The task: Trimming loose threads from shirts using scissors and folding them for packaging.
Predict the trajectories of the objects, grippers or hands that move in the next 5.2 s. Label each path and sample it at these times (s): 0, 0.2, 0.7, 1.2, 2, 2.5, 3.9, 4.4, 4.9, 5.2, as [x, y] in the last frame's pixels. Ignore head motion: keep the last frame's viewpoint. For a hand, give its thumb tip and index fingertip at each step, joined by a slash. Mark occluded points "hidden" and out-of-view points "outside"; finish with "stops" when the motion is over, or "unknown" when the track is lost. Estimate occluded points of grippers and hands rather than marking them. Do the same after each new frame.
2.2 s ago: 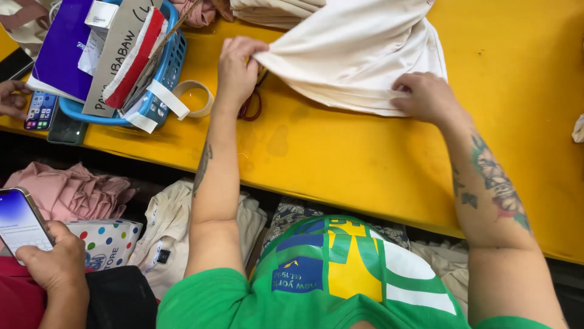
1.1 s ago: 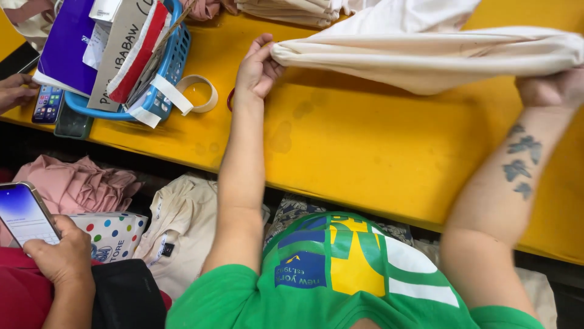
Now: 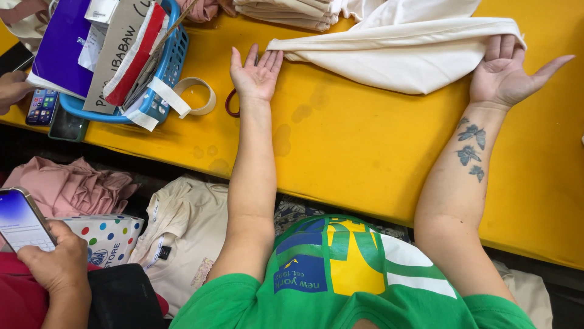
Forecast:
cream shirt: [411, 48] [407, 47] [404, 42] [412, 45] [410, 50] [408, 50] [404, 45] [424, 39] [418, 43] [425, 36]
red-handled scissors: [234, 101] [234, 101] [231, 96] [239, 63] [393, 47] [397, 46] [235, 62] stops
left hand: [234, 47]/[257, 43] [231, 47]/[253, 40] [250, 67]/[250, 61] [243, 71]/[229, 63] [354, 52]/[372, 32] [365, 49]/[382, 30] [308, 64]/[311, 59] [367, 68]/[371, 55] [389, 81]/[379, 77] [365, 73]/[366, 59]
right hand: [569, 55]/[527, 43] [568, 54]/[523, 40] [499, 29]/[497, 16] [468, 38]/[474, 41] [454, 41]/[453, 29] [444, 44]/[451, 27] [438, 48]/[442, 23] [377, 42]/[373, 53] [456, 28]/[447, 25] [398, 38]/[396, 42]

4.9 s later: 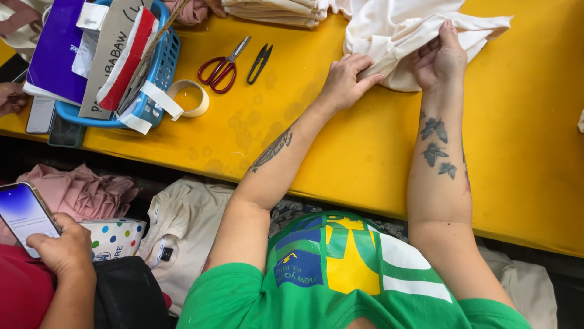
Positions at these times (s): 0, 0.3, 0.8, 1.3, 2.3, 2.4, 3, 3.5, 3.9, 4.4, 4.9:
cream shirt: [411, 37] [417, 29] [412, 34] [420, 38] [420, 40] [420, 39] stops
black thread snips: [260, 64] [260, 64] [264, 54] [313, 65] [327, 62] [328, 60] [332, 59] [334, 58] [328, 60] [332, 60] [334, 57]
left hand: [383, 77]/[372, 73] [358, 70]/[359, 55] [268, 66]/[255, 40] [314, 72]/[318, 41] [321, 70]/[329, 42] [325, 70]/[328, 40] [326, 69]/[336, 38] [330, 67]/[339, 37] [327, 71]/[333, 39] [328, 69]/[338, 40] [332, 69]/[338, 37]
right hand: [448, 20]/[440, 18] [389, 32]/[388, 37] [351, 55]/[356, 41] [355, 50]/[356, 41] [344, 56]/[339, 47] [343, 56]/[336, 50] [339, 62]/[333, 53] [340, 62]/[336, 54] [352, 51]/[343, 44] [347, 55]/[339, 47] [348, 53]/[341, 43]

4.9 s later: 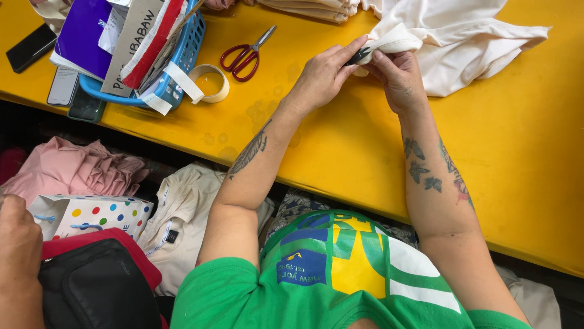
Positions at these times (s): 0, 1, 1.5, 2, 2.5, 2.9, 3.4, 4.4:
cream shirt: [454, 43] [454, 34] [456, 41] [464, 43] [449, 41] [449, 40] [446, 50] [417, 40]
black thread snips: [359, 56] [313, 52] [313, 52] [313, 52] [313, 52] [316, 50] [301, 32] [381, 49]
left hand: [355, 68]/[365, 35] [362, 31]/[361, 17] [402, 53]/[398, 56] [398, 42]/[396, 41] [346, 27]/[346, 38] [308, 63]/[305, 49] [310, 34]/[309, 37] [392, 58]/[394, 53]
right hand: [374, 53]/[368, 42] [437, 34]/[435, 42] [456, 31]/[454, 28] [410, 37]/[419, 33] [405, 42]/[417, 31] [393, 44]/[405, 28] [343, 121]/[349, 124] [413, 33]/[416, 33]

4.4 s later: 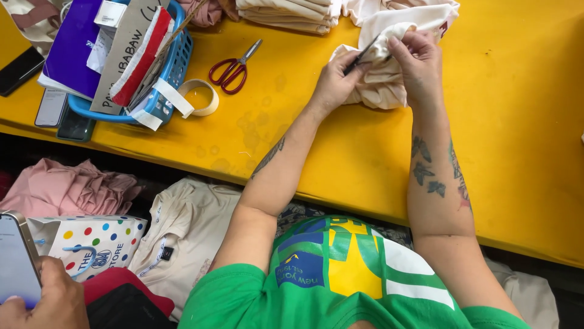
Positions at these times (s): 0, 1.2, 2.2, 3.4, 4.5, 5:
red-handled scissors: [237, 66] [302, 70] [347, 62] [347, 59] [344, 51] [344, 49]
black thread snips: [360, 56] [275, 53] stops
left hand: [371, 64]/[373, 59] [305, 58]/[314, 78] [332, 72]/[339, 61] [333, 80]/[337, 64] [327, 66]/[332, 46] [326, 64]/[332, 39]

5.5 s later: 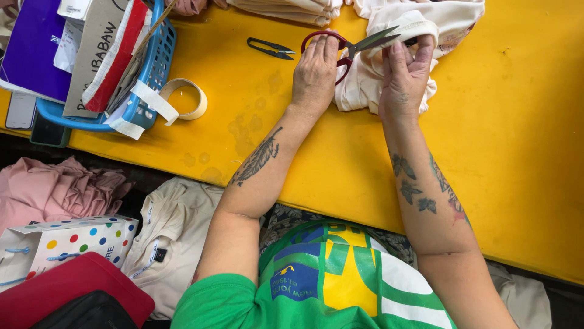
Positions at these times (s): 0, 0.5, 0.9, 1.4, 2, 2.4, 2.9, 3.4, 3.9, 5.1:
cream shirt: [411, 40] [409, 39] [449, 90] [443, 91] [450, 75] [427, 70] [429, 80] [431, 81] [426, 80] [440, 70]
red-handled scissors: [349, 50] [350, 48] [264, 45] [254, 51] [246, 61] [246, 61] [246, 61] [249, 95] [249, 105] [361, 57]
black thread snips: [271, 48] [271, 48] [271, 48] [271, 48] [271, 48] [271, 48] [271, 48] [259, 70] [280, 60] [280, 60]
left hand: [328, 58]/[332, 36] [338, 59]/[336, 46] [260, 61]/[251, 57] [254, 56]/[243, 49] [380, 116]/[379, 106] [354, 66]/[353, 71] [296, 55]/[302, 55] [242, 61]/[259, 48] [247, 80]/[246, 73] [342, 80]/[354, 54]
right hand: [394, 44]/[420, 24] [398, 45]/[421, 24] [495, 24]/[507, 8] [386, 95]/[394, 72] [464, 64]/[459, 57] [467, 44]/[479, 36] [360, 77]/[362, 67] [357, 80]/[359, 77] [366, 74]/[370, 71] [396, 52]/[400, 41]

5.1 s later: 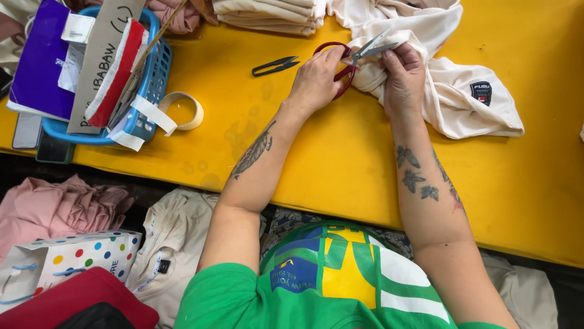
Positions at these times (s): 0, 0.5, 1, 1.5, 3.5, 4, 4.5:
cream shirt: [429, 66] [431, 66] [431, 67] [430, 67] [435, 43] [418, 33] [398, 23]
red-handled scissors: [352, 58] [354, 59] [353, 58] [353, 59] [235, 65] stops
left hand: [336, 81]/[345, 56] [340, 80]/[344, 59] [345, 75]/[345, 58] [347, 75]/[344, 59] outside/[430, 21] [451, 41]/[503, 12] [358, 38]/[368, 26]

